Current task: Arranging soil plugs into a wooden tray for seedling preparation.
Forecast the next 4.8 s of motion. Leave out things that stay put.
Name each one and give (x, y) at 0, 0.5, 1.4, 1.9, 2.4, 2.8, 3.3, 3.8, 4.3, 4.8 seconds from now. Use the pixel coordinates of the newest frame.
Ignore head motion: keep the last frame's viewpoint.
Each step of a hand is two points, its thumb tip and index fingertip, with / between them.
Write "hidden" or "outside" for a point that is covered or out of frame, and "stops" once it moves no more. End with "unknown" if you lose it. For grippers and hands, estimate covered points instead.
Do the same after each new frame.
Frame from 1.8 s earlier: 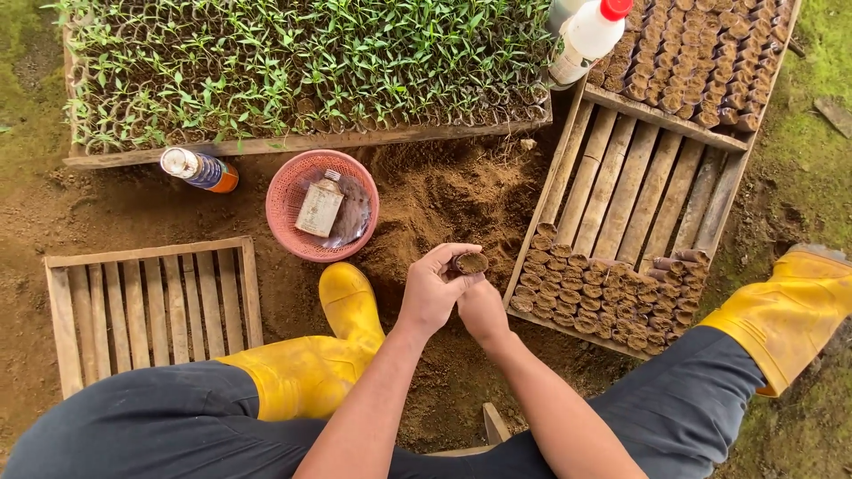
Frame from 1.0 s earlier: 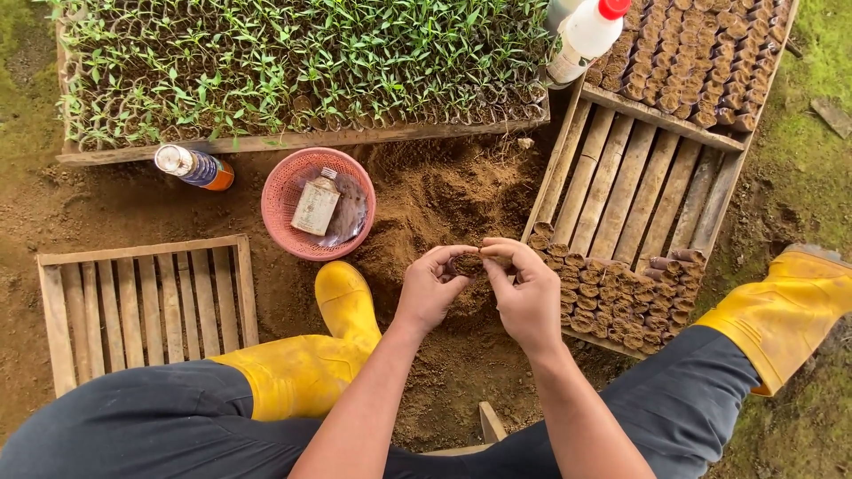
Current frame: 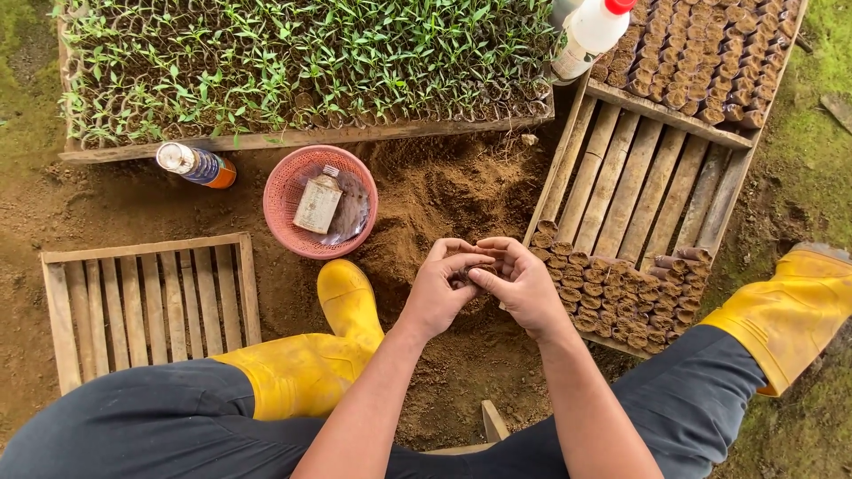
right hand: (470, 271)/(478, 242) (471, 270)/(473, 245) (475, 285)/(477, 253) (474, 283)/(478, 249) (478, 276)/(480, 249) (475, 273)/(476, 250) (477, 269)/(479, 247) (490, 256)/(484, 247) (489, 270)/(485, 264) (495, 269)/(491, 268)

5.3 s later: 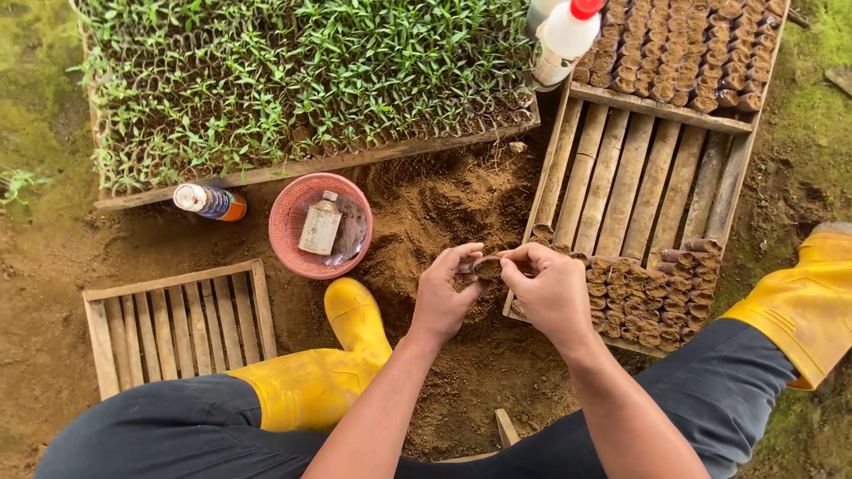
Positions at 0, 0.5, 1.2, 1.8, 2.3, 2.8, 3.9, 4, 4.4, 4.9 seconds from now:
soil plug in a thin plastic sleeve: (487, 269) (598, 265) (713, 235) (684, 242) stops
left hand: (493, 279)/(483, 246) (581, 268)/(590, 250) (678, 241)/(706, 224) (662, 232)/(672, 233) (667, 233)/(673, 236) (676, 237)/(678, 237) (690, 241)/(684, 240) (689, 239)/(684, 240) (672, 237)/(683, 238) (672, 234)/(685, 234)
right hand: (504, 268)/(499, 263) (627, 264)/(622, 262) (736, 234)/(731, 229) (709, 242)/(706, 239) (705, 247)/(704, 245) (718, 249)/(720, 242) (701, 244)/(695, 240) (714, 246)/(701, 240) (697, 246)/(698, 242) (710, 243)/(704, 237)

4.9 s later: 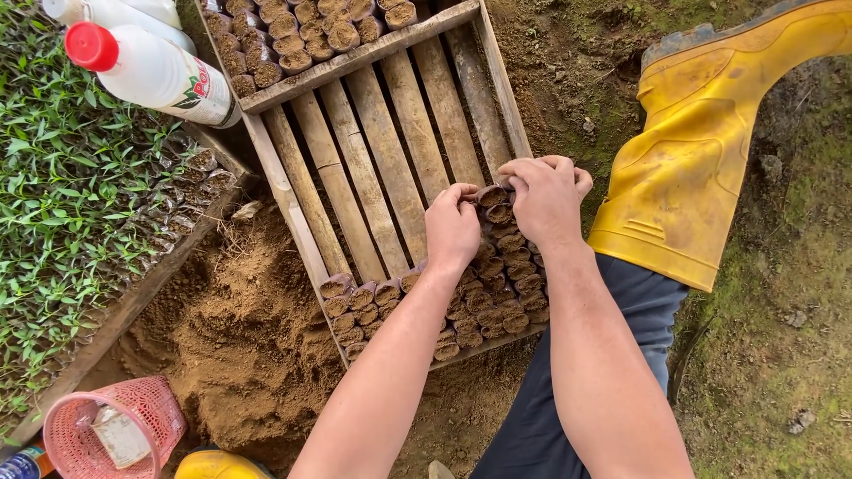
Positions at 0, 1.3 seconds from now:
left hand: (461, 203)/(478, 190) outside
right hand: (514, 178)/(504, 174) (179, 441)/(181, 436)

